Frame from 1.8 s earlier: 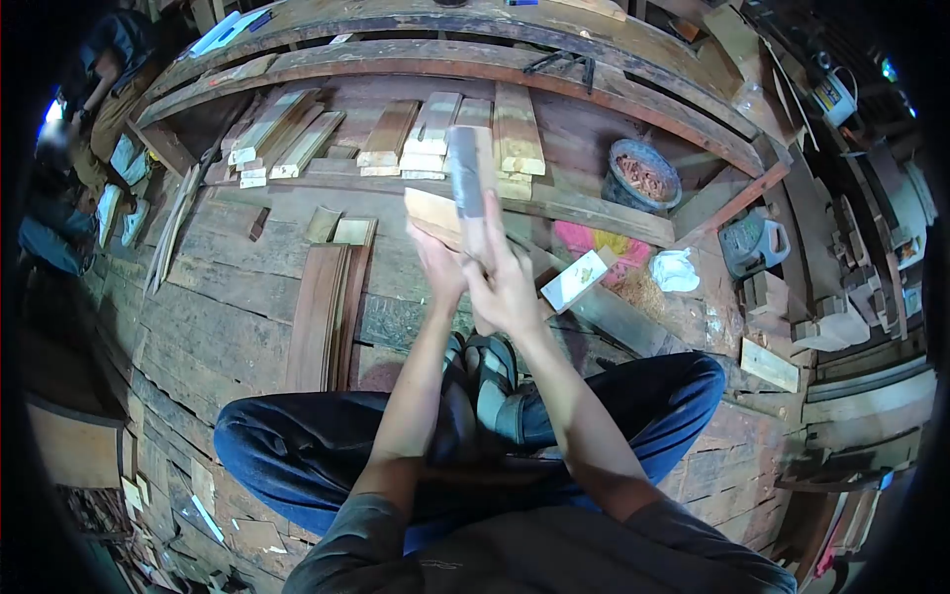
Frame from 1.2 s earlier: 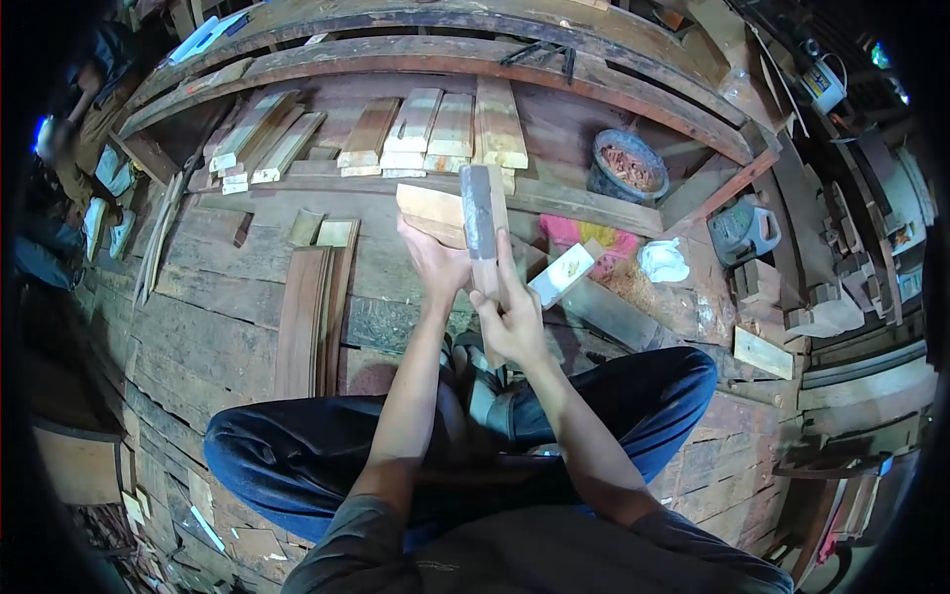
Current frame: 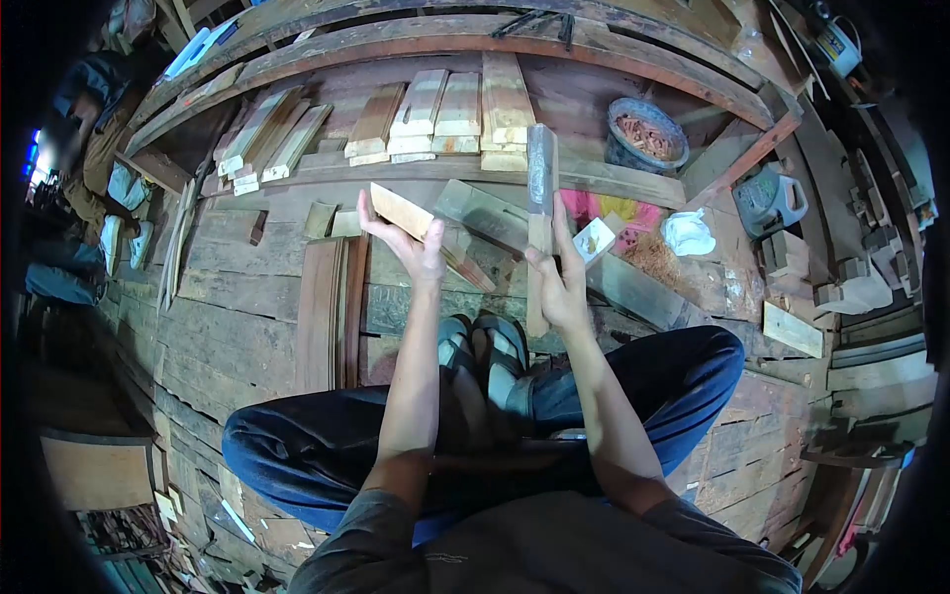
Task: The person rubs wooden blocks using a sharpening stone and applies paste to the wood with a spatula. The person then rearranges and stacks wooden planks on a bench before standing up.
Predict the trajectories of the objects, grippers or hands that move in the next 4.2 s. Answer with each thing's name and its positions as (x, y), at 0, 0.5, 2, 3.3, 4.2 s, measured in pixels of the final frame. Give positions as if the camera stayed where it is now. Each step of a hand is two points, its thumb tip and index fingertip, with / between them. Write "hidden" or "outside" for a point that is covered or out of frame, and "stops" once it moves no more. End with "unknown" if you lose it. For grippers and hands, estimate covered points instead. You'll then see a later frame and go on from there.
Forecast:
short light wooden plank: (427, 235) (426, 236) (411, 199) (408, 213) (418, 217)
long sharpening stone with wooden handle: (540, 223) (527, 227) (457, 223) (482, 271) (495, 257)
left hand: (442, 219)/(359, 195) (423, 224)/(357, 189) (409, 190)/(392, 192) (378, 194)/(358, 194) (424, 224)/(399, 203)
right hand: (531, 250)/(562, 192) (519, 256)/(550, 198) (455, 274)/(477, 216) (482, 297)/(495, 248) (490, 279)/(508, 231)

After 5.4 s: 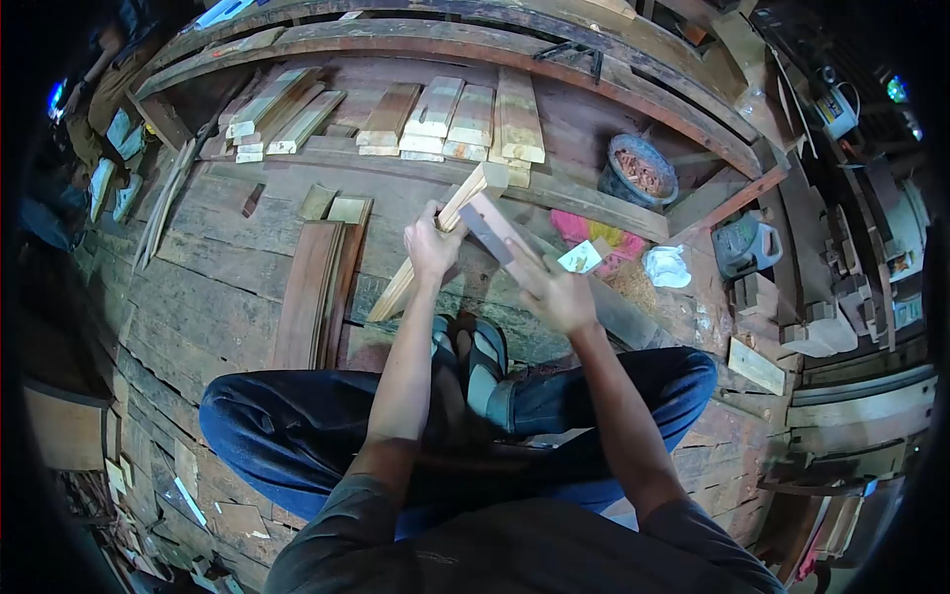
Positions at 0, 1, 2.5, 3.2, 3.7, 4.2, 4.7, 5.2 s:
short light wooden plank: (439, 235) (431, 237) (437, 234) (467, 243) (473, 219) (480, 216) (443, 211) (386, 192)
long sharpening stone with wooden handle: (505, 247) (503, 241) (503, 243) (557, 235) (530, 225) (539, 239) (550, 233) (526, 221)
left hand: (466, 220)/(446, 214) (466, 217)/(443, 215) (462, 216)/(441, 214) (491, 239)/(472, 232) (473, 228)/(464, 212) (481, 223)/(470, 212) (447, 201)/(433, 188) (386, 186)/(365, 182)
right hand: (528, 294)/(516, 243) (527, 280)/(519, 233) (532, 283)/(510, 238) (546, 258)/(566, 216) (525, 267)/(545, 219) (531, 259)/(554, 217) (542, 261)/(566, 219) (522, 251)/(528, 234)

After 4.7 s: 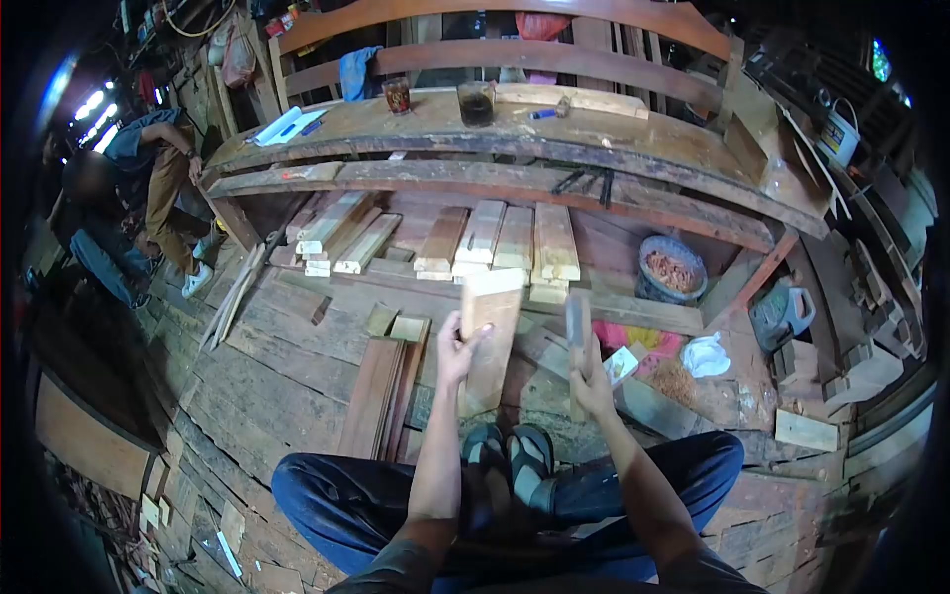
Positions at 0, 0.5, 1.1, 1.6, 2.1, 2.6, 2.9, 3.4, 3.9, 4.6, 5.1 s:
short light wooden plank: (487, 336) (440, 321) (463, 333) (482, 332) (475, 334) (474, 332) (461, 334) (485, 306) (465, 334) (471, 333) (478, 329)
long sharpening stone with wooden handle: (580, 347) (562, 337) (573, 342) (535, 320) (507, 349) (498, 335) (484, 359) (473, 353) (483, 329) (496, 321) (553, 320)
left hand: (490, 328)/(478, 316) (439, 317)/(422, 312) (462, 324)/(446, 322) (485, 338)/(466, 326) (487, 336)/(480, 323) (486, 336)/(482, 324) (477, 332)/(470, 318) (479, 340)/(479, 331) (481, 335)/(482, 330) (477, 335)/(473, 329) (489, 334)/(481, 322)
right hand: (574, 372)/(595, 333) (559, 364)/(565, 348) (567, 358)/(578, 340) (530, 352)/(550, 300) (511, 382)/(513, 328) (497, 378)/(499, 327) (500, 387)/(488, 341) (495, 379)/(492, 328) (491, 364)/(496, 313) (501, 367)/(502, 318) (554, 342)/(565, 290)

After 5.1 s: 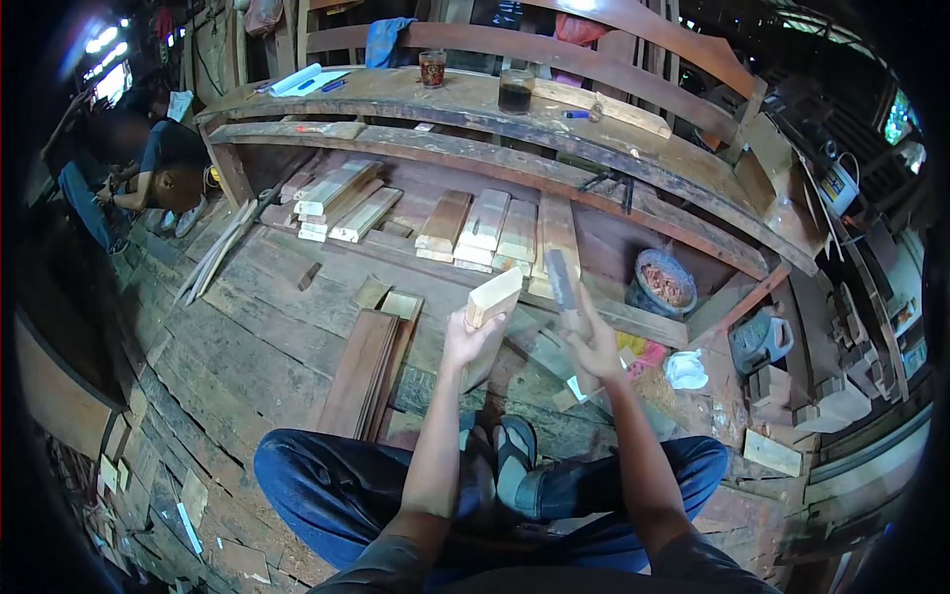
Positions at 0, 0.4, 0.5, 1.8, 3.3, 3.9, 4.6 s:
short light wooden plank: (488, 312) (507, 314) (510, 318) (494, 325) (518, 356) stops
long sharpening stone with wooden handle: (570, 312) (684, 223) (688, 225) (538, 367) (614, 341) (616, 346) (615, 328)
left hand: (500, 319)/(491, 306) (516, 325)/(509, 312) (520, 326)/(511, 313) (492, 297)/(474, 291) (553, 355)/(557, 316) stops
right hand: (568, 333)/(585, 284) (680, 220)/(693, 206) (688, 220)/(687, 209) (539, 379)/(547, 344) (634, 370)/(609, 327) (640, 375)/(612, 344) (640, 359)/(612, 330)

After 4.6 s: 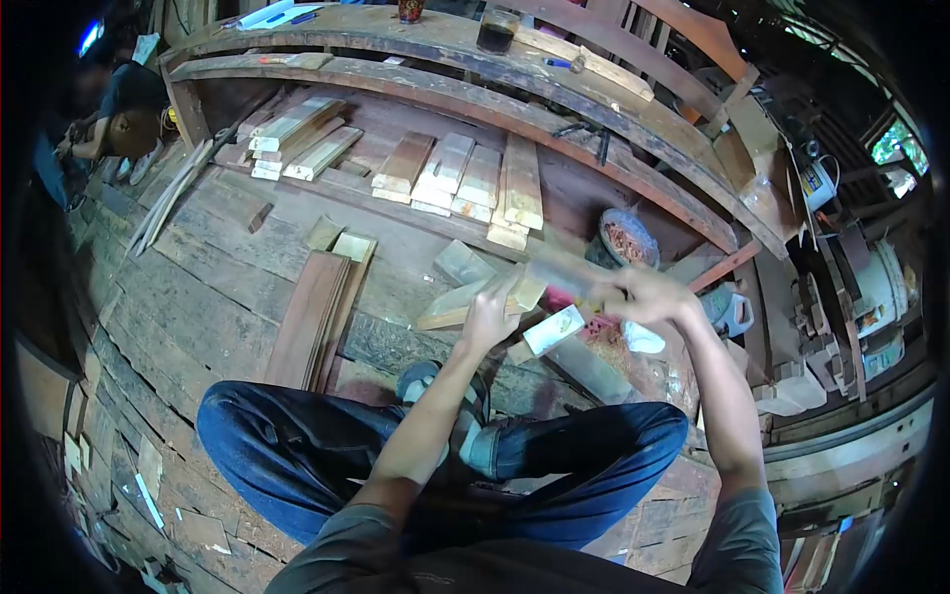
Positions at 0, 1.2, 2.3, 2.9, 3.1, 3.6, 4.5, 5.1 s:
long sharpening stone with wooden handle: (583, 279) (564, 296) (584, 273) (556, 295) (579, 268) (579, 272) (572, 297) (558, 302)
left hand: (513, 309)/(518, 266) (508, 311)/(512, 273) (514, 301)/(505, 276) (502, 295)/(493, 271) (510, 294)/(500, 269) (508, 297)/(500, 272) (504, 295)/(497, 275) (498, 297)/(491, 282)
right hand: (609, 313)/(580, 281) (592, 310)/(556, 270) (596, 297)/(566, 263) (587, 303)/(551, 264) (590, 289)/(563, 254) (580, 289)/(559, 253) (584, 318)/(559, 279) (576, 326)/(552, 286)

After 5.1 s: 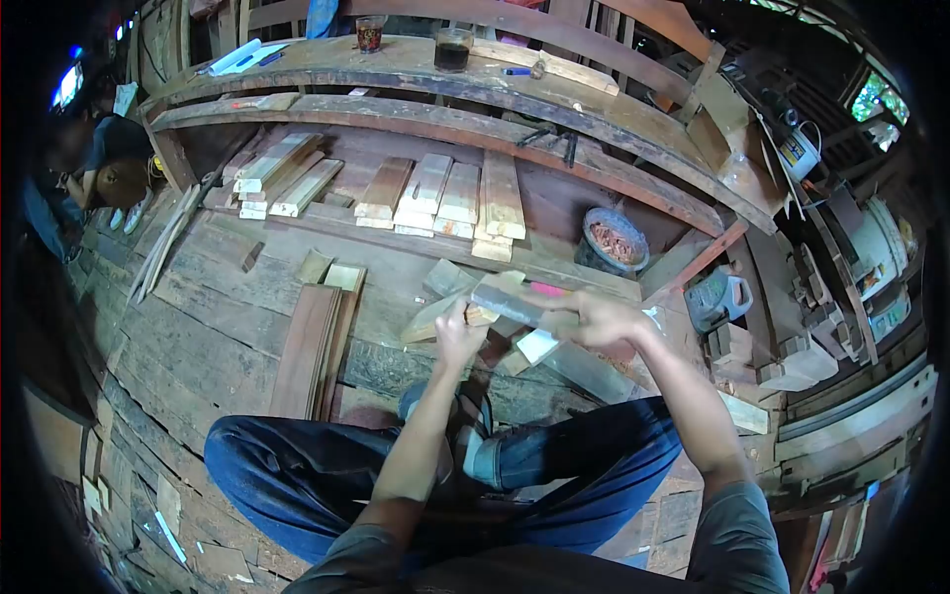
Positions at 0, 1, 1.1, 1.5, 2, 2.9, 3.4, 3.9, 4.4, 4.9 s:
short light wooden plank: (450, 315) (465, 308) (451, 311) (468, 310) (465, 315) (408, 287) (391, 297) (391, 284) (403, 273) (399, 279)
long sharpening stone with wooden handle: (534, 310) (549, 285) (530, 312) (553, 285) (544, 303) (531, 320) (479, 356) (482, 346) stops
small paste spatula: (537, 68) (537, 68) (537, 68) (537, 68) (537, 68) (537, 68) (537, 68) (537, 68) (543, 66) (604, 82)
left hand: (482, 311)/(473, 297) (488, 308)/(477, 293) (481, 306)/(470, 292) (490, 315)/(479, 295) (491, 323)/(483, 304) (381, 254)/(368, 247) (370, 260)/(354, 259) (375, 257)/(363, 262) (396, 253)/(382, 255) (388, 258)/(375, 258)
right hand: (558, 331)/(528, 294) (572, 313)/(542, 270) (562, 338)/(527, 299) (568, 307)/(547, 276) (572, 317)/(547, 284) (551, 348)/(540, 307) (490, 378)/(491, 365) (508, 179)/(505, 175) (529, 69)/(537, 66) (620, 89)/(615, 80)

